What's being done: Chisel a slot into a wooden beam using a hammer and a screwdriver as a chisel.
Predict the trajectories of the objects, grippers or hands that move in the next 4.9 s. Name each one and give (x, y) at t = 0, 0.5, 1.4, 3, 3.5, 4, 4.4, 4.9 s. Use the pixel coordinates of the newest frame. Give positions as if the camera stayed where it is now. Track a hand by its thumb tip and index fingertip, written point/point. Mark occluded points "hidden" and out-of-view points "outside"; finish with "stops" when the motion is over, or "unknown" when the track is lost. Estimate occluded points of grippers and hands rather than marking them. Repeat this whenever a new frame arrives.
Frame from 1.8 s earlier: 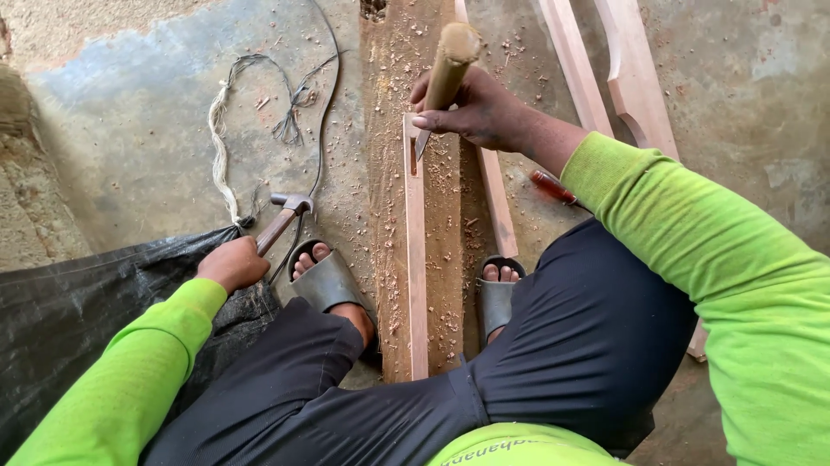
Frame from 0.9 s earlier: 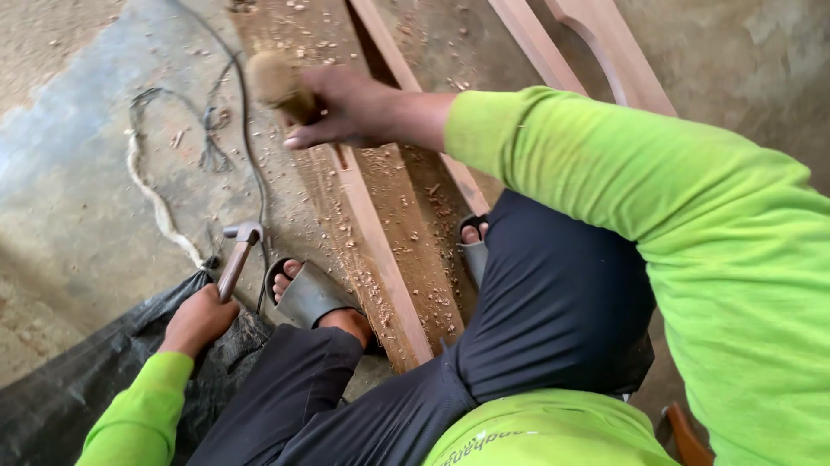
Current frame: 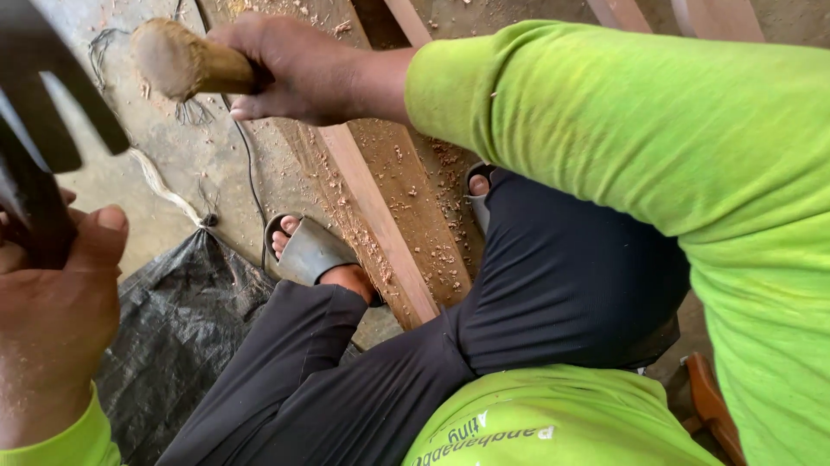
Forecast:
claw hammer: (23, 136) (159, 116) (155, 123) (149, 133) (139, 123) (100, 127) (99, 131) (139, 135)
wooden-handled chisel: (233, 71) (231, 75) (227, 81) hidden hidden (268, 53) (305, 77) (280, 63)
left hand: (109, 236)/(88, 244) (191, 217)/(127, 186) (183, 226)/(123, 169) (191, 202)/(132, 148) (185, 206)/(127, 155) (165, 218)/(99, 162) (171, 217)/(103, 159) (196, 212)/(134, 167)
right hand: (236, 117)/(212, 73) (247, 110)/(231, 66) (240, 118)/(217, 72) unknown

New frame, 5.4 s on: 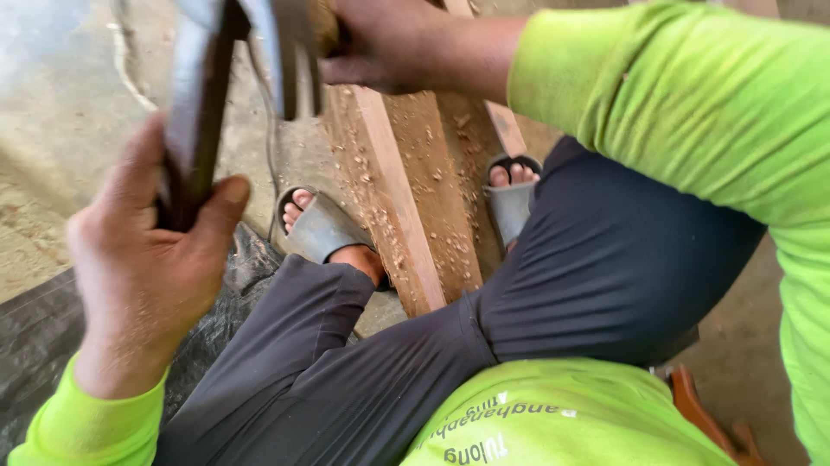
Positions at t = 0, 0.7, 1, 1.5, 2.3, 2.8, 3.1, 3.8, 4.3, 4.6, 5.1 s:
claw hammer: (205, 83) (217, 54) (236, 60) (244, 54) (284, 71) (247, 68) (234, 68) (195, 55) (200, 55) (199, 56) (227, 60)
wooden-handled chisel: (328, 31) (298, 29) (324, 28) hidden hidden hidden hidden (314, 2) outside (330, 5) (328, 14)
left hand: (230, 177)/(174, 104) (242, 177)/(165, 105) (252, 180)/(187, 104) (265, 183)/(207, 102) (277, 175)/(215, 114) (281, 180)/(231, 151) (264, 176)/(219, 146) (233, 180)/(185, 142) (236, 182)/(188, 146) (236, 182)/(186, 138) (250, 177)/(203, 138)
right hand: (326, 70)/(313, 30) (293, 47)/(295, 1) (308, 60)/(318, 33) (312, 55)/(312, 25) (329, 88)/(318, 57) (315, 50)/(320, 46) (296, 56)/(299, 49) (304, 56)/(299, 41) (329, 47)/(335, 39) (329, 49)/(341, 46) (311, 58)/(307, 46)

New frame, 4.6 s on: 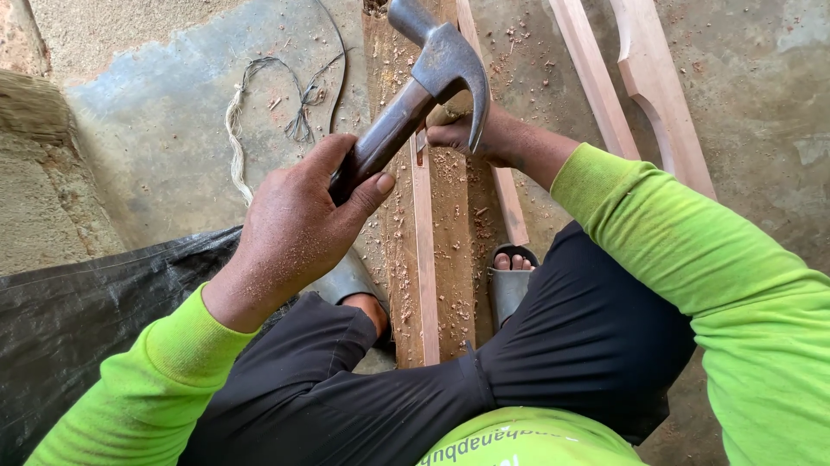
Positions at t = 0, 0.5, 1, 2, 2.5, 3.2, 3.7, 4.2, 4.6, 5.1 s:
claw hammer: (403, 111) (410, 119) (408, 130) (410, 134) (421, 139) (410, 123) (412, 136) (406, 123) (412, 126) (411, 132)
wooden-handled chisel: (441, 115) (436, 120) (430, 131) (430, 137) (430, 133) (429, 127) (441, 120) (454, 113) (439, 128) (430, 134)
left hand: (390, 184)/(359, 152) (392, 186)/(364, 156) (390, 192)/(364, 170) (391, 196)/(369, 172) (396, 198)/(370, 161) (391, 188)/(368, 151) (393, 189)/(367, 157) (391, 184)/(368, 161) (396, 186)/(373, 155) (392, 192)/(368, 164)
right hand: (429, 139)/(437, 140) (414, 141)/(414, 133) (403, 146)/(409, 129) (411, 155)/(416, 133) (408, 152)/(413, 137) (416, 145)/(424, 124) (406, 148)/(413, 139) (431, 143)/(431, 130) (423, 146)/(431, 128) (413, 155)/(419, 139)

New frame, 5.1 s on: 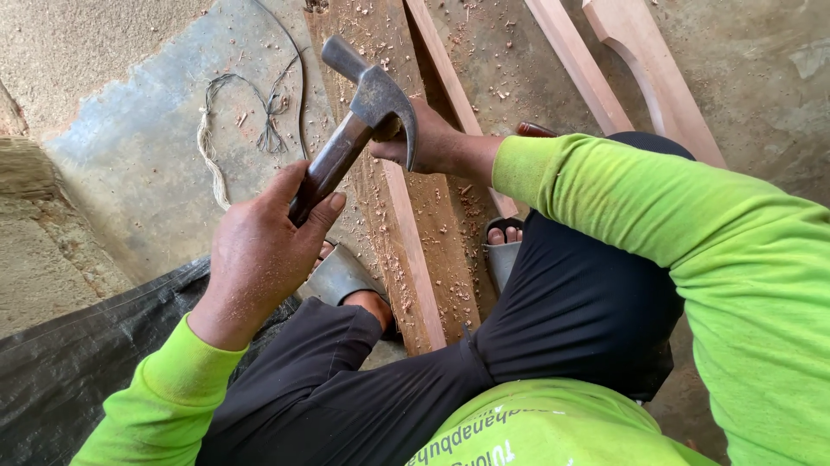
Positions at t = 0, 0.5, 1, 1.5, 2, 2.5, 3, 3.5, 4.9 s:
wooden-handled chisel: (386, 128) (395, 129) (403, 130) (397, 132) (400, 126) (403, 120) (400, 123) (397, 127) (409, 96)
right hand: (372, 153)/(377, 135) (371, 151)/(370, 134) (382, 150)/(380, 129) (376, 152)/(375, 125) (373, 150)/(373, 132) (392, 144)/(406, 138) (373, 155)/(368, 141) (379, 150)/(378, 127) (389, 138)/(390, 115)

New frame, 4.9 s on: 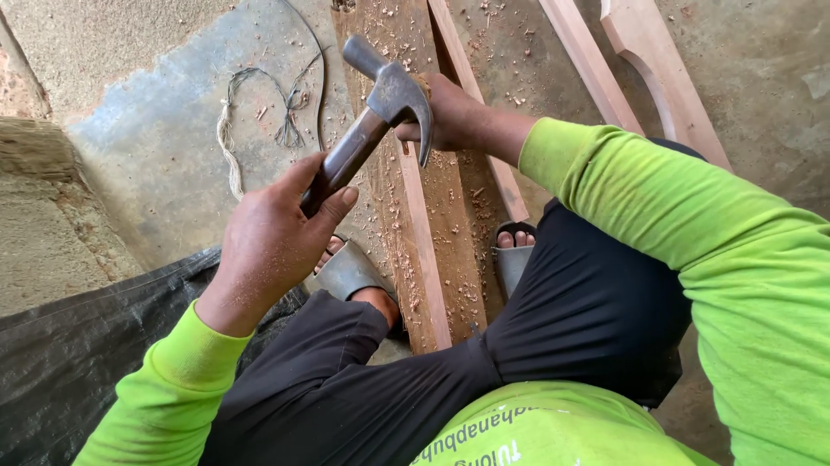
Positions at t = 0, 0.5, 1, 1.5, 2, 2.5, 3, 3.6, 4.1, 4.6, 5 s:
claw hammer: (364, 132) (372, 121) (368, 126) (378, 132) (374, 125) (375, 124) (367, 121) (356, 117) (343, 105) (352, 105) (353, 108)
wooden-handled chisel: (420, 93) (405, 124) (408, 119) (411, 115) (414, 110) (411, 108) (408, 107) (397, 99) (386, 92) (400, 96) (392, 99)
left hand: (352, 192)/(331, 155) (363, 192)/(336, 148) (358, 190)/(333, 149) (365, 186)/(335, 146) (361, 192)/(337, 157) (362, 189)/(332, 154) (356, 188)/(333, 150) (350, 184)/(319, 145) (338, 174)/(312, 140) (345, 183)/(313, 140) (345, 174)/(311, 138)
right hand: (400, 134)/(401, 111) (390, 147)/(386, 114) (394, 132)/(392, 103) (384, 144)/(384, 129) (386, 132)/(389, 110) (390, 143)/(387, 126) (395, 129)/(402, 117) (367, 137)/(349, 99) (384, 115)/(384, 107) (391, 119)/(402, 114) (386, 126)/(379, 114)

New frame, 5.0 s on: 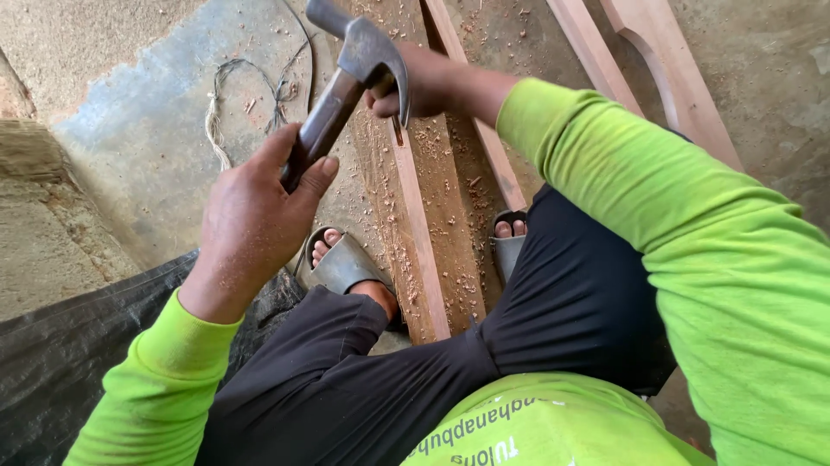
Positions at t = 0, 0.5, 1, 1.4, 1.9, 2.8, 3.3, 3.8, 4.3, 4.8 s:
claw hammer: (338, 96) (336, 103) (336, 99) (326, 102) (340, 98) (349, 125) (350, 123) (361, 124) (359, 113) (355, 112)
wooden-handled chisel: (383, 85) (388, 58) (392, 122) (385, 92) (396, 113) hidden hidden hidden hidden hidden
left hand: (333, 166)/(296, 129) (330, 178)/(300, 138) (327, 176)/(304, 147) (322, 174)/(298, 142) (328, 180)/(300, 130) (336, 194)/(312, 149) (337, 185)/(310, 141) (345, 189)/(320, 148) (346, 183)/(322, 143) (342, 189)/(319, 145)
right hand: (377, 114)/(369, 102) (381, 103)/(382, 85) (380, 103)/(381, 83) (374, 121)/(372, 108) (378, 144)/(380, 131) (373, 147)/(368, 125) (374, 147)/(372, 127) (375, 140)/(373, 115) (380, 134)/(374, 117) (365, 127)/(371, 114)

